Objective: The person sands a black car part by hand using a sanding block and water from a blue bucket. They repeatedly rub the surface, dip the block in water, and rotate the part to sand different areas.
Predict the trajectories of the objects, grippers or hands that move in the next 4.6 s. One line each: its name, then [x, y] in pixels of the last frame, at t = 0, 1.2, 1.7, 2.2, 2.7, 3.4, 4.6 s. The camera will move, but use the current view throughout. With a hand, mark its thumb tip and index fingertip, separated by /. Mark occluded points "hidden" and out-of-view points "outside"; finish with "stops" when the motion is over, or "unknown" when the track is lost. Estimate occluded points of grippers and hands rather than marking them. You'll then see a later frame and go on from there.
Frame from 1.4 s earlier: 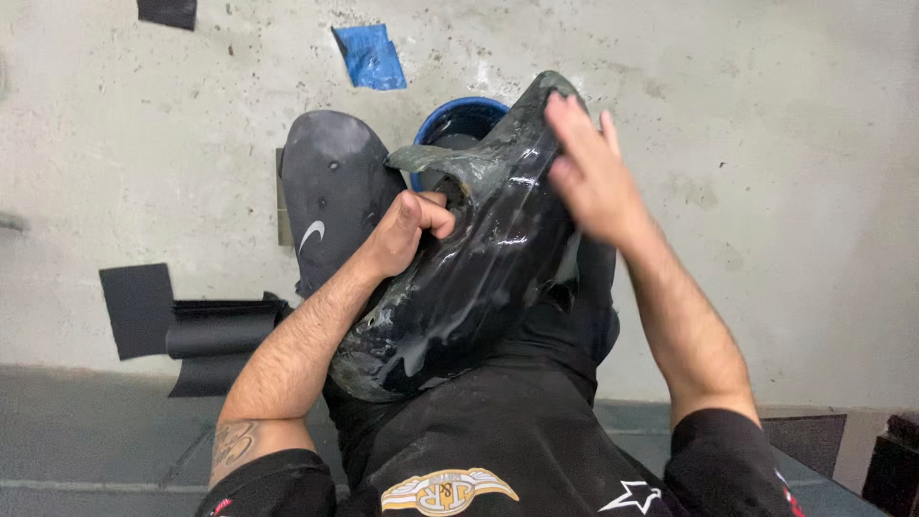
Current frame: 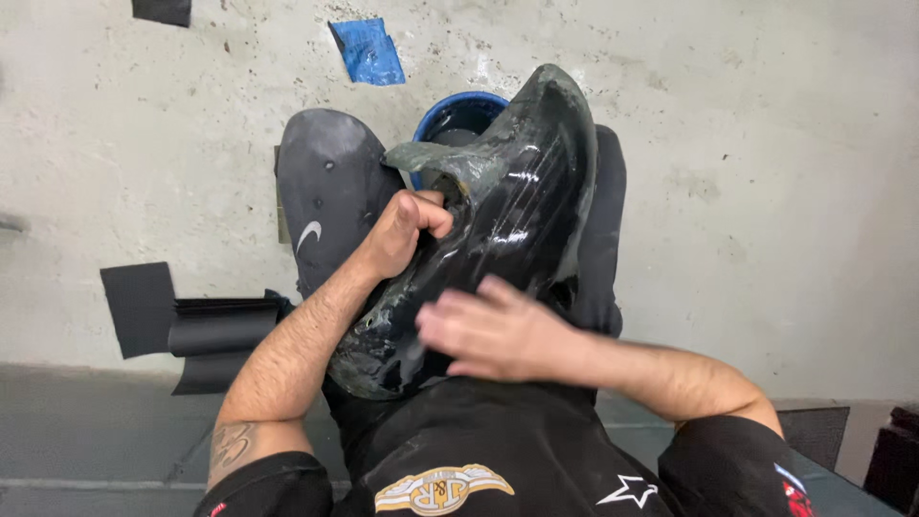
wet black folded sandpaper: hidden [462, 318] [520, 179] [432, 212] [397, 166] stops
left hand: [399, 205]/[423, 249] [398, 208]/[425, 251] [440, 221]/[445, 245] [441, 219]/[439, 236] [359, 182]/[423, 222] [362, 182]/[420, 226] [359, 181]/[415, 226]
right hand: [447, 379]/[422, 341] [433, 374]/[405, 348] [543, 196]/[530, 185] [482, 210]/[429, 180] [518, 265]/[526, 174] [442, 394]/[419, 326] [475, 365]/[463, 277]

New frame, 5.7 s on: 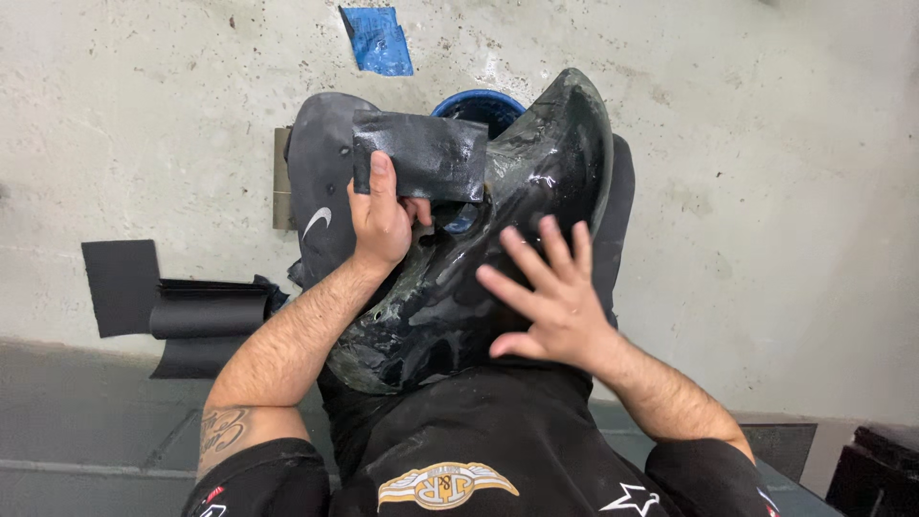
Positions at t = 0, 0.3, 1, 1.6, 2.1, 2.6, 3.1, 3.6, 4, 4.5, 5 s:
wet black folded sandpaper: [421, 158] [419, 157] [420, 155] [418, 157] [420, 157] [419, 155] [418, 154] [417, 156] [418, 156] [521, 224] [622, 202]
left hand: [376, 161]/[431, 216] [377, 161]/[430, 215] [375, 163]/[427, 214] [375, 162]/[427, 216] [375, 165]/[426, 216] [375, 160]/[426, 212] [373, 160]/[425, 211] [372, 159]/[424, 210] [373, 162]/[425, 212] [501, 244]/[458, 240] [513, 196]/[508, 159]
right hand: [488, 367]/[480, 283] [532, 286]/[539, 196] [479, 385]/[469, 293] [526, 288]/[548, 185] [518, 321]/[536, 214] [501, 354]/[511, 247] [530, 290]/[552, 191] [520, 322]/[537, 218] [520, 341]/[530, 233] [586, 320]/[630, 202] [626, 223]/[640, 218]

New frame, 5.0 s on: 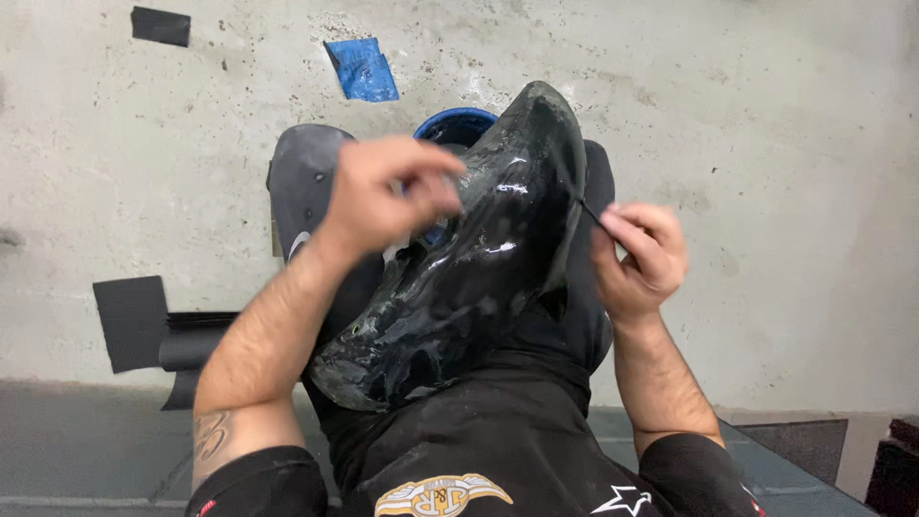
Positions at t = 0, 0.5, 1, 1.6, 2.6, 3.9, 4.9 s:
wet black folded sandpaper: [586, 210] [542, 228] [539, 214] hidden [547, 169] [539, 218] hidden
left hand: [470, 212]/[464, 178] [529, 103]/[503, 124] [523, 149]/[494, 175] [516, 151]/[489, 171] [506, 121]/[495, 164] [503, 121]/[494, 184] [504, 133]/[491, 169]
right hand: [593, 230]/[604, 224] [532, 291]/[514, 212] [525, 282]/[505, 193] [522, 290]/[504, 191] [537, 232]/[523, 145] [515, 298]/[512, 193] [498, 345]/[490, 228]

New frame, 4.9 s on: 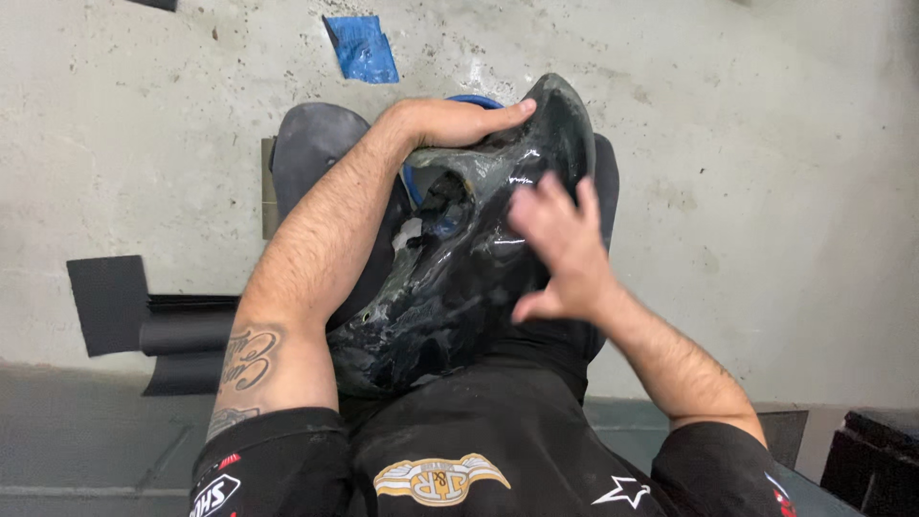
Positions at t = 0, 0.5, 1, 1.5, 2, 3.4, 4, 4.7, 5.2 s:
wet black folded sandpaper: hidden hidden [535, 253] [522, 255] [489, 288] hidden hidden hidden [516, 278]
left hand: [540, 120]/[512, 157] [544, 119]/[515, 153] [545, 115]/[514, 155] [558, 127]/[522, 163] [550, 115]/[520, 153] [551, 106]/[519, 146] [544, 109]/[513, 145] [545, 109]/[519, 145] [538, 101]/[518, 139]
right hand: [515, 335]/[512, 217] [523, 325]/[525, 193] [504, 379]/[497, 252] [495, 379]/[481, 263] [461, 406]/[442, 298] [517, 316]/[522, 197] [507, 374]/[497, 241] [522, 345]/[515, 215] [500, 403]/[473, 286]

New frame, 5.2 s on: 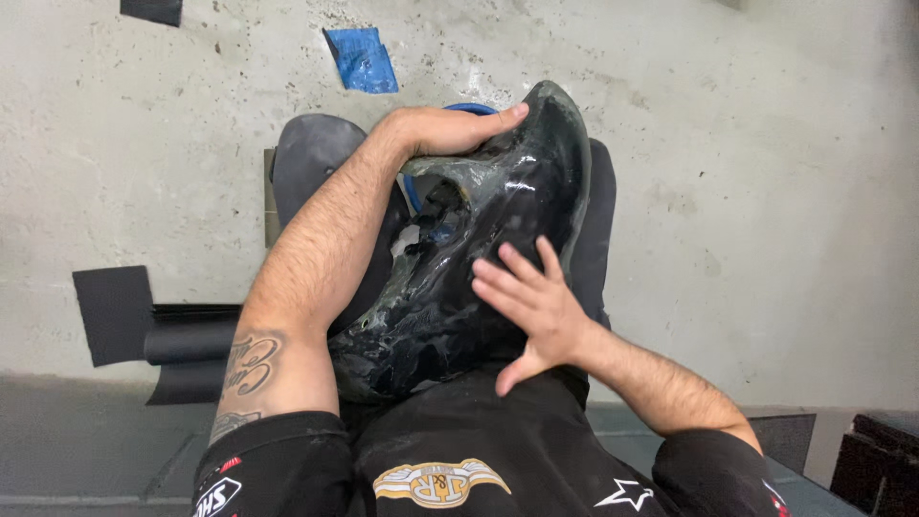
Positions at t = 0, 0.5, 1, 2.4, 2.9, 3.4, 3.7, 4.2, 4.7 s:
wet black folded sandpaper: [514, 284] [510, 284] [515, 254] [576, 185] [578, 175] [572, 173] [516, 256] [540, 194] [513, 259]
left hand: [532, 111]/[515, 147] [528, 110]/[515, 134] [528, 111]/[520, 177] [537, 112]/[508, 145] [538, 115]/[511, 149] [549, 122]/[529, 164] [538, 109]/[513, 150] [533, 109]/[501, 149] [547, 115]/[511, 162]
right hand: [500, 408]/[472, 292] [485, 398]/[474, 289] [488, 366]/[476, 264] [536, 273]/[546, 154] [548, 253]/[550, 148] [550, 249]/[541, 148] [496, 380]/[476, 267] [515, 288]/[497, 188] [509, 360]/[467, 276]

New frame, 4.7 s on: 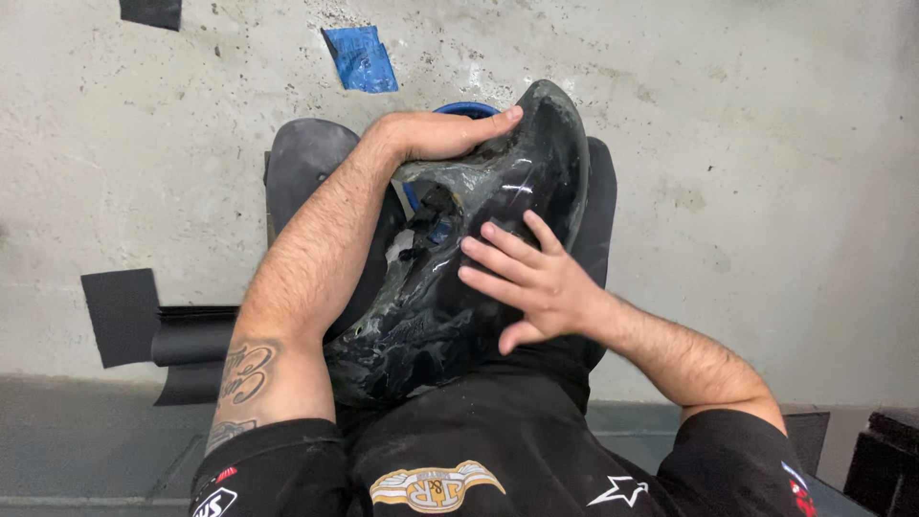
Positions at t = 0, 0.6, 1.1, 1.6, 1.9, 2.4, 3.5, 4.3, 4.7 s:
wet black folded sandpaper: [505, 263] [517, 236] [553, 193] [556, 189] [551, 188] [556, 190] [560, 192] [537, 239] [541, 251]
left hand: [534, 118]/[503, 163] [529, 110]/[503, 158] [525, 117]/[500, 156] [518, 116]/[508, 137] [515, 113]/[507, 157] [517, 117]/[506, 139] [517, 112]/[508, 141] [514, 112]/[510, 149] [516, 111]/[504, 166]
right hand: [502, 366]/[458, 281] [508, 282]/[476, 235] [548, 231]/[521, 176] [547, 242]/[525, 172] [537, 259]/[520, 172] [527, 287]/[524, 174] [542, 264]/[530, 168] [520, 279]/[508, 234] [530, 297]/[513, 245]

